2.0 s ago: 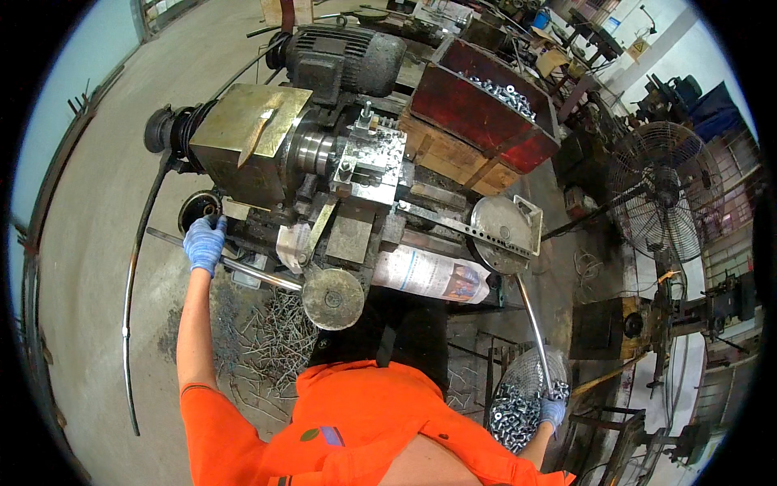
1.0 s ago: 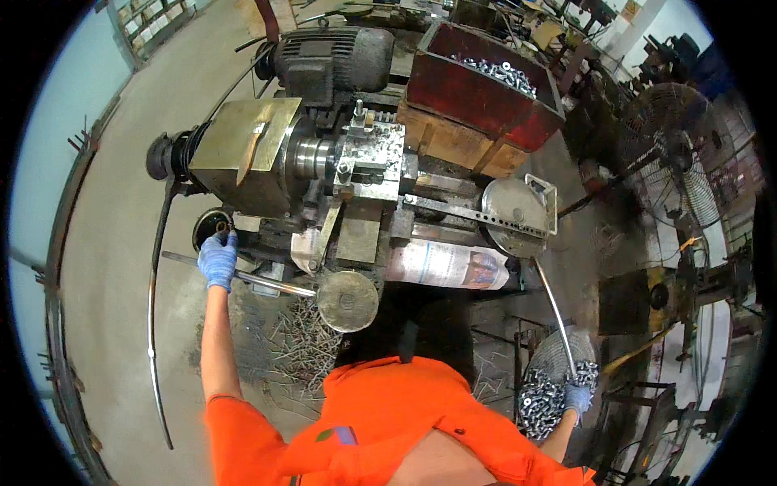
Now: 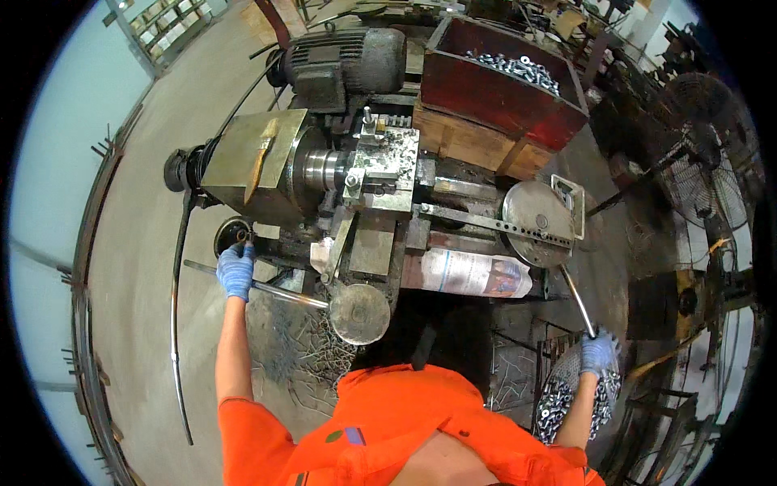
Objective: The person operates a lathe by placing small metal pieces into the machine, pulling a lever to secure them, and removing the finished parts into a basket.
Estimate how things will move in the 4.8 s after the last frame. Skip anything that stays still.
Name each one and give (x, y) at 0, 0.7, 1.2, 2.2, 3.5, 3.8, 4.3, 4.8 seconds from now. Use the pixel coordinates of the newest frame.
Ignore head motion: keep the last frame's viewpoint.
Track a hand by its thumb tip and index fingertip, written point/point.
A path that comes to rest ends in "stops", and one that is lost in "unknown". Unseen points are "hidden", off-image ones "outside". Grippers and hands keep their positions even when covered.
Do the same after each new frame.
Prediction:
long curved clamping lever: (174, 295) (174, 295) (174, 295) (174, 302) (184, 319) stops
steel feed lever on flat disc: (583, 313) (619, 235) stops
wooden-handled brush: (260, 165) (260, 165) (260, 165) (260, 165) (259, 162) (266, 175) (342, 184) (271, 156)
left hand: (250, 243)/(245, 247) (217, 271)/(222, 270) (290, 279)/(284, 279) (159, 299)/(158, 302) (259, 175)/(244, 157) (262, 189)/(252, 174) (341, 198)/(338, 185) (263, 175)/(261, 162)
right hand: (588, 333)/(601, 326) (583, 262)/(602, 249) (550, 309)/(558, 307) (321, 196)/(342, 177) (495, 214)/(505, 198) (517, 276)/(525, 267) (511, 282)/(515, 273) (539, 319)/(549, 317)

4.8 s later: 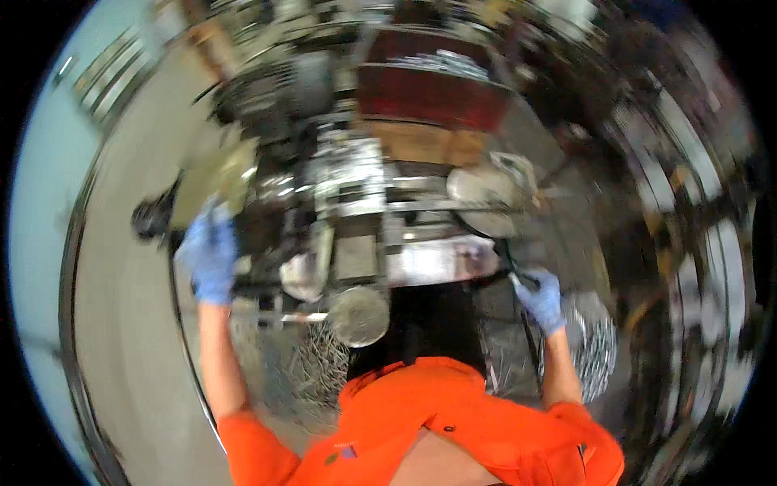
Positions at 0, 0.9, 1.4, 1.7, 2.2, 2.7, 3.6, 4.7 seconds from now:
wooden-handled brush: (227, 194) (205, 201) stops
small metal fitting: hidden hidden hidden hidden hidden hidden (548, 303) (546, 282)
heap of shiny metal fittings: (591, 358) (570, 359) (571, 355) (576, 349) (580, 342) (578, 344) (574, 338) (574, 338)
left hand: (225, 212)/(220, 200) (237, 289)/(227, 283) (235, 283)/(229, 279) (236, 281)/(229, 280) (237, 280)/(230, 277) (235, 282)/(228, 280) (238, 282)/(231, 281) (230, 277)/(231, 271)
right hand: (514, 279)/(522, 274) (592, 353)/(594, 361) (588, 332)/(591, 339) (579, 329)/(588, 311) (591, 367)/(586, 370) (574, 316)/(569, 325) (551, 303)/(561, 303) (559, 284)/(562, 278)

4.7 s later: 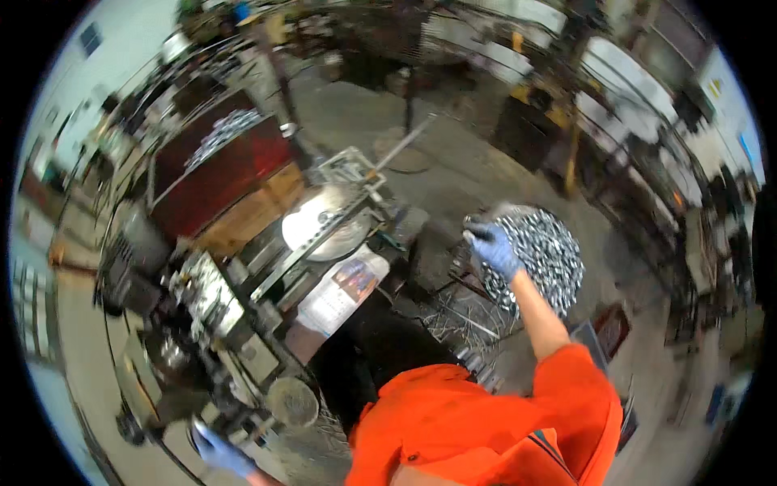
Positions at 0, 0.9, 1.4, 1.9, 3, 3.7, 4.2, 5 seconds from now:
long curved clamping lever: (172, 456) (172, 456) (172, 456) outside outside outside stops
steel feed lever on flat disc: (404, 142) (404, 142) (404, 142) (404, 142) (404, 142) (410, 147) (432, 148) (473, 197)
shiny steel tool carriage block: (209, 295) (209, 295) (209, 295) (209, 295) (209, 295) (250, 261) (227, 282) (231, 279)
small metal fitting: (469, 230) (284, 330) (225, 322) (211, 305) (209, 302) (208, 316) (208, 316) hidden
left hand: (198, 423)/(199, 417) (250, 361)/(257, 355) (213, 432)/(198, 415) outside outside (256, 438)/(255, 441) (214, 466)/(221, 467) (210, 451)/(215, 450)
right hand: (466, 236)/(467, 227) (276, 393)/(264, 380) (219, 385)/(215, 358) (206, 353)/(206, 328) (193, 341)/(195, 319) (398, 162)/(402, 149) (444, 153)/(443, 140) (542, 221)/(548, 213)

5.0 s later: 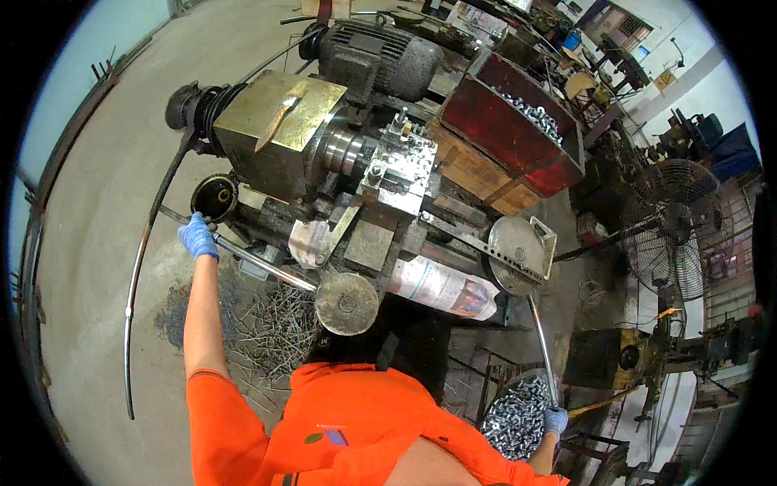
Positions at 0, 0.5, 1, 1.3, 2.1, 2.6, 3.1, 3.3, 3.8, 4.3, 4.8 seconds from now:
right hand: (549, 409)/(555, 411) (547, 410)/(552, 412) (545, 410)/(550, 413) (542, 414)/(548, 415) (539, 412)/(546, 418) (539, 413)/(544, 419) (537, 414)/(542, 420) (537, 414)/(543, 422) (534, 416)/(541, 422) stops

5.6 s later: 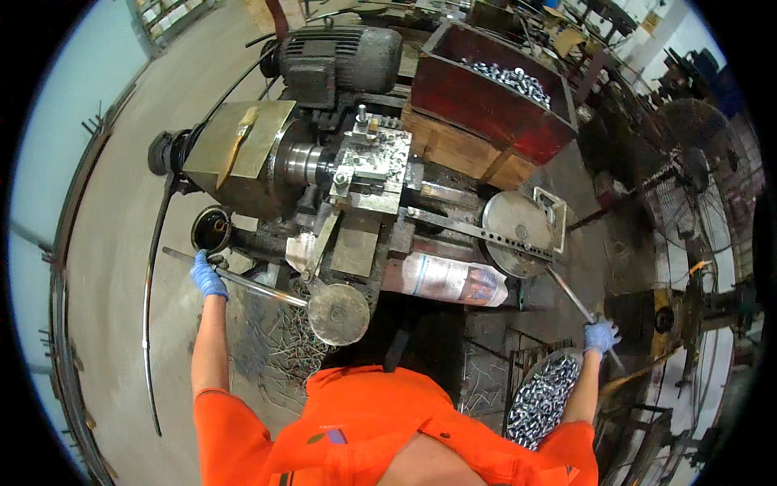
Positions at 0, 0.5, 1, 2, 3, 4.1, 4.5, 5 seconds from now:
long curved clamping lever: (148, 284) (148, 284) (148, 284) (148, 282) (160, 301) stops
steel feed lever on flat disc: (585, 313) (602, 255) (597, 263) stops
wooden-handled brush: (236, 148) (236, 148) (236, 148) (236, 148) (236, 148) (303, 172) (300, 198) (226, 144)
small metal fitting: hidden (335, 170) (335, 170) (329, 164) (515, 46) hidden hidden hidden
left hand: (202, 249)/(210, 250) (197, 253)/(208, 257) (265, 276)/(259, 278) (146, 293)/(148, 302) (202, 196)/(180, 176) (308, 182)/(308, 173) (300, 202)/(302, 194) (220, 167)/(215, 152)
right hand: (590, 324)/(602, 318) (569, 261)/(591, 246) (545, 309)/(554, 308) (310, 187)/(330, 169) (488, 85)/(505, 67) (495, 295)/(498, 289) (504, 304)/(508, 298) (506, 322)/(513, 323)

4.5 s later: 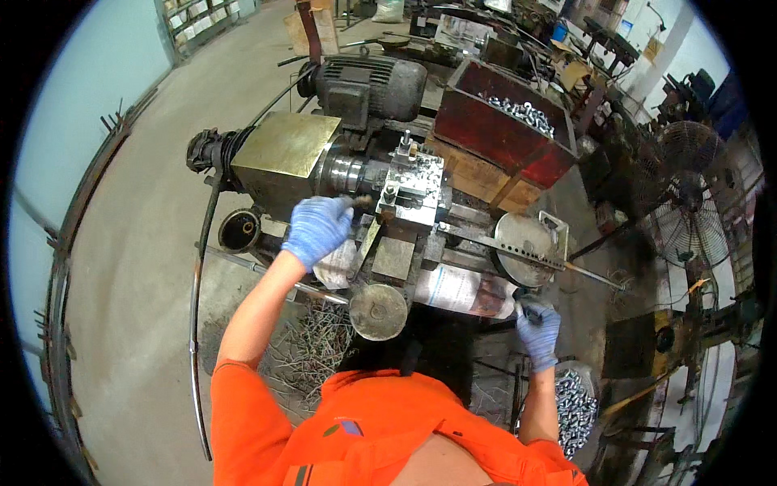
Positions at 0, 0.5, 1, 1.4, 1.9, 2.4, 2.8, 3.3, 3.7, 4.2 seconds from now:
long curved clamping lever: (195, 294) (195, 294) (195, 294) (195, 294) (195, 294) (195, 294) (196, 279) (196, 285) (195, 289) (160, 260)
wooden-handled brush: (344, 204) (282, 146) (289, 158) stops
small metal fitting: hidden hidden (560, 381) (556, 366) (581, 346) (381, 191) (366, 181) (356, 174) (354, 171) (367, 167)
left hand: (347, 207)/(347, 200) (277, 166)/(269, 152) (239, 207)/(239, 229) (251, 199)/(247, 220) (231, 214)/(228, 207) (173, 276)/(169, 270) (201, 298)/(194, 292) (201, 305)/(191, 296) (196, 329)/(186, 325) (149, 291)/(146, 285)
right hand: (519, 308)/(522, 303) (520, 325)/(525, 327) (556, 378)/(561, 382) (553, 367)/(559, 375) (585, 349)/(581, 343) (386, 205)/(391, 185) (356, 198)/(373, 186) (343, 167)/(370, 174) (342, 160)/(360, 168) (358, 162)/(376, 165)

